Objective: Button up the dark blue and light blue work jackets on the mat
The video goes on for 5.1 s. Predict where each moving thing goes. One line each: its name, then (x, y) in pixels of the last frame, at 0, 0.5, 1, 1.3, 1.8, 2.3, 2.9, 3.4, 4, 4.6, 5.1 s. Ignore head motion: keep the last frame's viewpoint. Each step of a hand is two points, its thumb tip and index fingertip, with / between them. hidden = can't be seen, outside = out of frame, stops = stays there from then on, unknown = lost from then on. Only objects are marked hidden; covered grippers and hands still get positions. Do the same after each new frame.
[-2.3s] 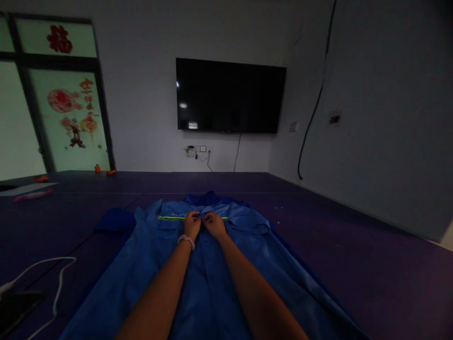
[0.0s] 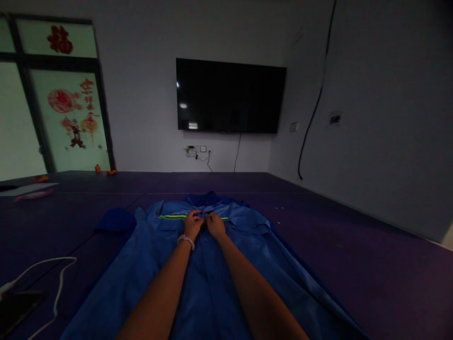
left hand: (204, 220)/(201, 213) (204, 221)/(201, 212) (204, 222)/(202, 213) (205, 222)/(204, 215) (209, 239)/(204, 227) (204, 237)/(210, 231) (202, 240)/(205, 244) (203, 240)/(205, 242) (203, 236)/(205, 238) stops
right hand: (207, 216)/(206, 221) (205, 218)/(204, 215) (206, 221)/(205, 216) (208, 220)/(205, 217) (207, 219)/(204, 216) (207, 231)/(209, 240) (209, 238)/(209, 244) (208, 236)/(208, 242) (208, 235)/(209, 241) (208, 232)/(210, 242) (209, 237)/(207, 240)

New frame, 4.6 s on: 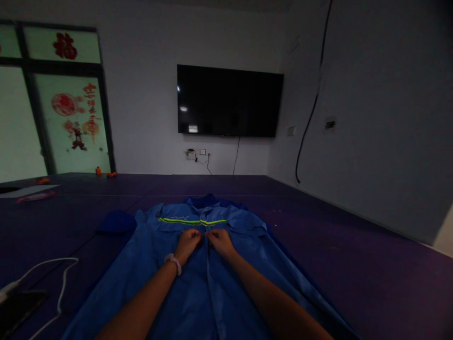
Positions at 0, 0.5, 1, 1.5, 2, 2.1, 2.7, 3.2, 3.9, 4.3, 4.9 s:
right hand: (206, 234)/(208, 244) (208, 239)/(205, 242) (207, 241)/(205, 241) stops

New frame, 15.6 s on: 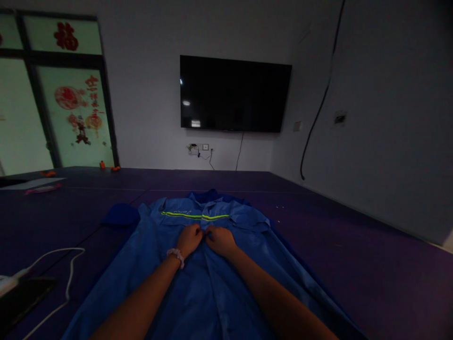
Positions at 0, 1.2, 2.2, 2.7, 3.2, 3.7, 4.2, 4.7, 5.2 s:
left hand: (200, 233)/(201, 238) (213, 274)/(219, 272) (210, 275)/(211, 273) (211, 274)/(211, 277) (212, 271)/(212, 275) (211, 275)/(212, 275) (210, 270)/(212, 274) stops
right hand: (207, 240)/(206, 235) (217, 275)/(217, 274) (218, 267)/(213, 271) (215, 277)/(216, 277) (218, 272)/(219, 276) (217, 269)/(218, 273) (216, 265)/(216, 268) (214, 265)/(216, 273) (219, 266)/(216, 274)

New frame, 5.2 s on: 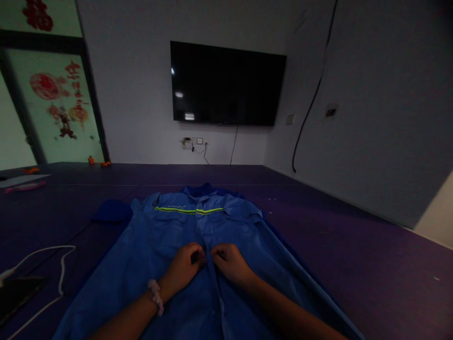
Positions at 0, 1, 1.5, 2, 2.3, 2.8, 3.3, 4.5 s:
right hand: (213, 256)/(210, 264) (214, 262)/(207, 262) (211, 265)/(208, 263) (212, 265)/(210, 265) (210, 264)/(209, 265) (211, 268)/(206, 266) (210, 267)/(206, 266) (210, 263)/(210, 265)

